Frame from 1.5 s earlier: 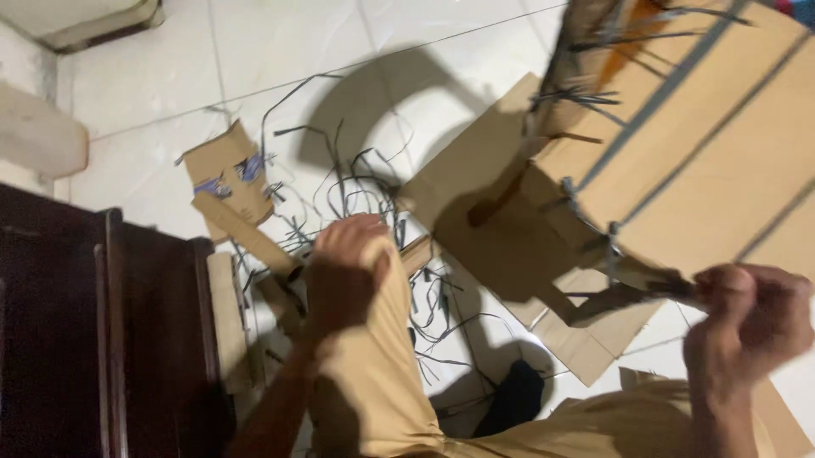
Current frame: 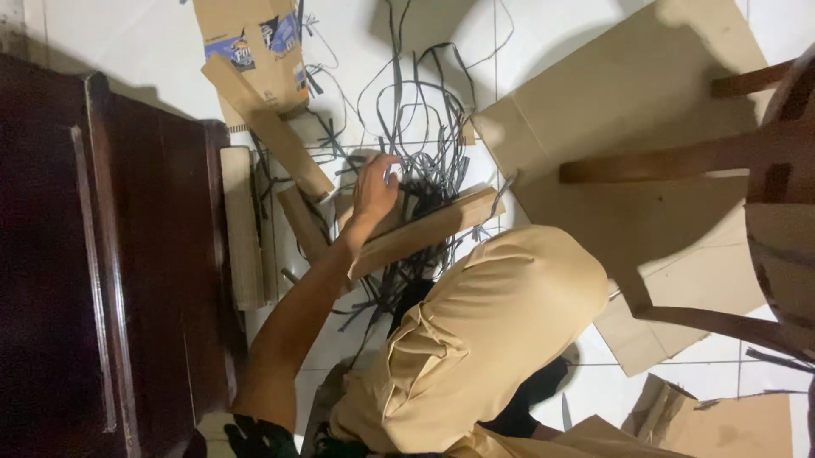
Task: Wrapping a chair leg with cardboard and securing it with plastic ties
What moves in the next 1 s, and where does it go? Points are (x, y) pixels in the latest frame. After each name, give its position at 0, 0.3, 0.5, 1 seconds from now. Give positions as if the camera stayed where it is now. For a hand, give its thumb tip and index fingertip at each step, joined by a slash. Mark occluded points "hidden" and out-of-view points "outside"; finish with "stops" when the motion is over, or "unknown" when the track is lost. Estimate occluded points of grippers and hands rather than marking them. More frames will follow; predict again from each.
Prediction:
black plastic tie: hidden (390, 157) (386, 150) (366, 111)
left hand: (392, 176)/(401, 162) (388, 163)/(397, 154) (387, 165)/(386, 143) (367, 129)/(374, 109)

